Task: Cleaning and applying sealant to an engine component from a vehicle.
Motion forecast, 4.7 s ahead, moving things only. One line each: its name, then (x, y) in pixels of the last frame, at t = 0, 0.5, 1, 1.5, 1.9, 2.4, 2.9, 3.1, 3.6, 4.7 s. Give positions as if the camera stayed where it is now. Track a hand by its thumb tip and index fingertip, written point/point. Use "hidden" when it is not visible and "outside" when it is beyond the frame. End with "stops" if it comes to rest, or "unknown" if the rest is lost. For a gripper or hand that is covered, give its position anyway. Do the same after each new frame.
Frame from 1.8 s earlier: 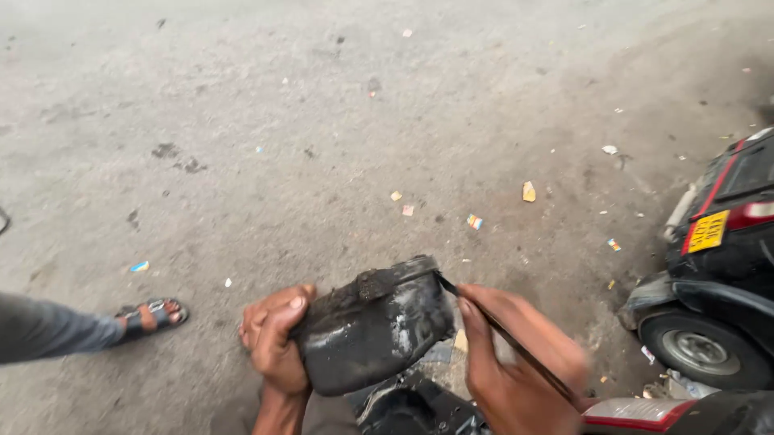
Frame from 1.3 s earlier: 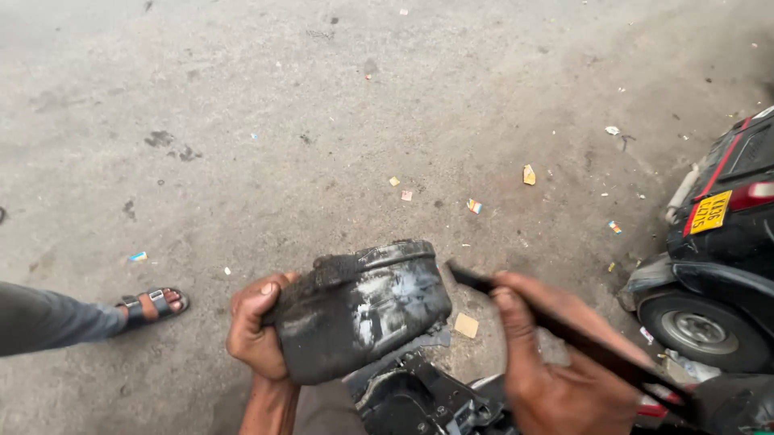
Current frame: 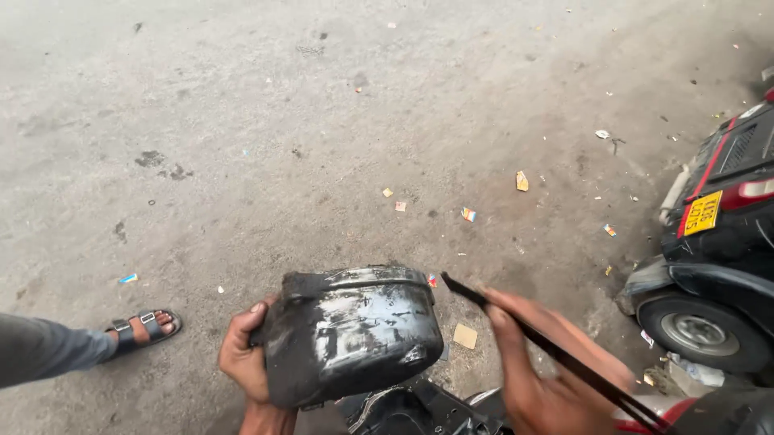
grimy metal engine cover: (351, 335) (346, 325) (334, 321) (349, 319) (362, 310) (368, 322) (363, 315) (349, 329) (345, 319) (359, 330)
flat black metal scraper blade: (556, 352) (521, 325) (588, 362) (548, 342) (517, 325) (481, 325) (521, 347) (537, 356) (507, 336) (513, 325)
left hand: (259, 305)/(279, 295) (255, 298)/(266, 291) (251, 302)/(280, 286) (266, 302)/(272, 294) (290, 299)/(284, 290) (274, 302)/(287, 297) (265, 298)/(282, 298) (263, 303)/(283, 298) (254, 292)/(266, 290) (278, 307)/(288, 300)
right hand: (484, 307)/(488, 285) (490, 305)/(490, 288) (529, 328)/(526, 310) (474, 336)/(472, 315) (480, 323)/(477, 297) (472, 314)/(472, 297) (483, 310)/(479, 292) (476, 322)/(473, 301) (477, 333)/(469, 313) (457, 313)/(455, 292)

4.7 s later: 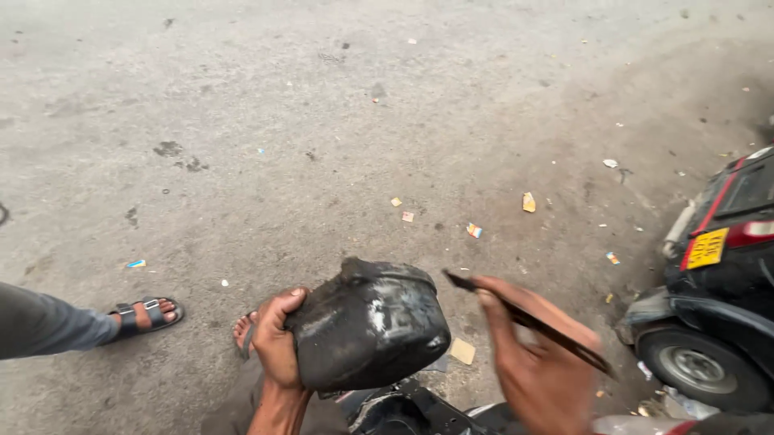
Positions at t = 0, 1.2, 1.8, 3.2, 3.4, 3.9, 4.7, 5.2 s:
grimy metal engine cover: (370, 325) (359, 307) (351, 300) (365, 301) (353, 300) (349, 296) (350, 290) (352, 303)
flat black metal scraper blade: (527, 320) hidden (520, 340) (458, 337) (491, 384) (492, 333) (531, 345) (558, 353)
left hand: (293, 298)/(303, 292) (267, 292)/(280, 286) (261, 293)/(281, 284) (273, 288)/(293, 280) (272, 291)/(294, 280) (269, 291)/(286, 283) (270, 283)/(289, 273) (273, 285)/(296, 274)
right hand: (474, 306)/(472, 286) (441, 374)/(447, 343) (522, 328)/(518, 316) (461, 366)/(463, 347) (480, 392)/(481, 366) (484, 330)/(490, 309) (501, 335)/(506, 305) (503, 317)/(509, 293)

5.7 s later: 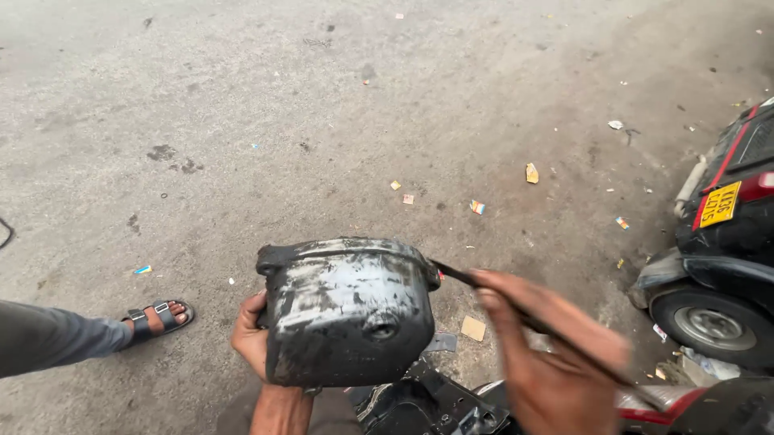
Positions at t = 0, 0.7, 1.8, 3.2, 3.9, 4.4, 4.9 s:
grimy metal engine cover: (348, 312) (346, 315) (347, 346) (358, 341) (349, 312) (353, 310) (352, 326)
flat black metal scraper blade: (544, 330) (509, 329) (534, 254) (546, 271) (502, 332) (553, 356) (559, 346)
left hand: (260, 291)/(280, 279) (255, 299)/(280, 289) (261, 320)/(268, 311) (271, 312)/(280, 306) (263, 301)/(274, 290) (262, 301)/(284, 295) (280, 304)/(287, 301)
right hand: (492, 296)/(491, 271) (468, 306)/(470, 284) (495, 252)/(497, 242) (489, 266)/(490, 253) (480, 312)/(475, 291) (486, 337)/(469, 306) (487, 315)/(478, 292)

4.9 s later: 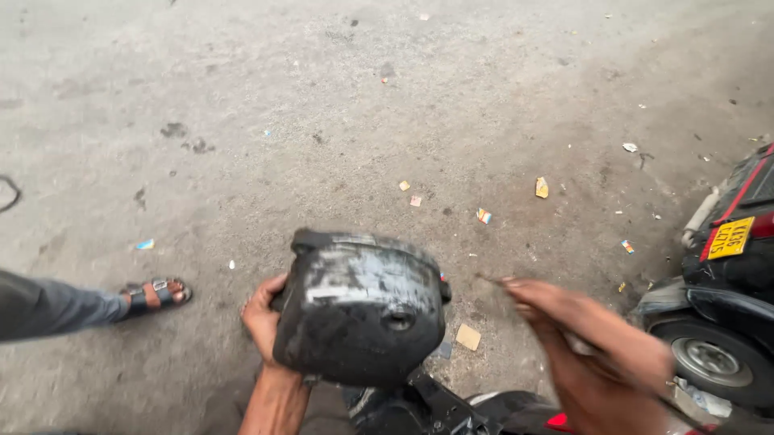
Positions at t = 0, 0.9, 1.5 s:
grimy metal engine cover: (360, 307) (375, 292) (388, 302)
flat black metal scraper blade: (587, 347) (597, 359) (567, 359)
left hand: (290, 277)/(298, 274) (278, 277)/(286, 276) (314, 279)/(315, 269)
right hand: (512, 308)/(506, 284) (507, 312)/(501, 288) (531, 310)/(527, 286)

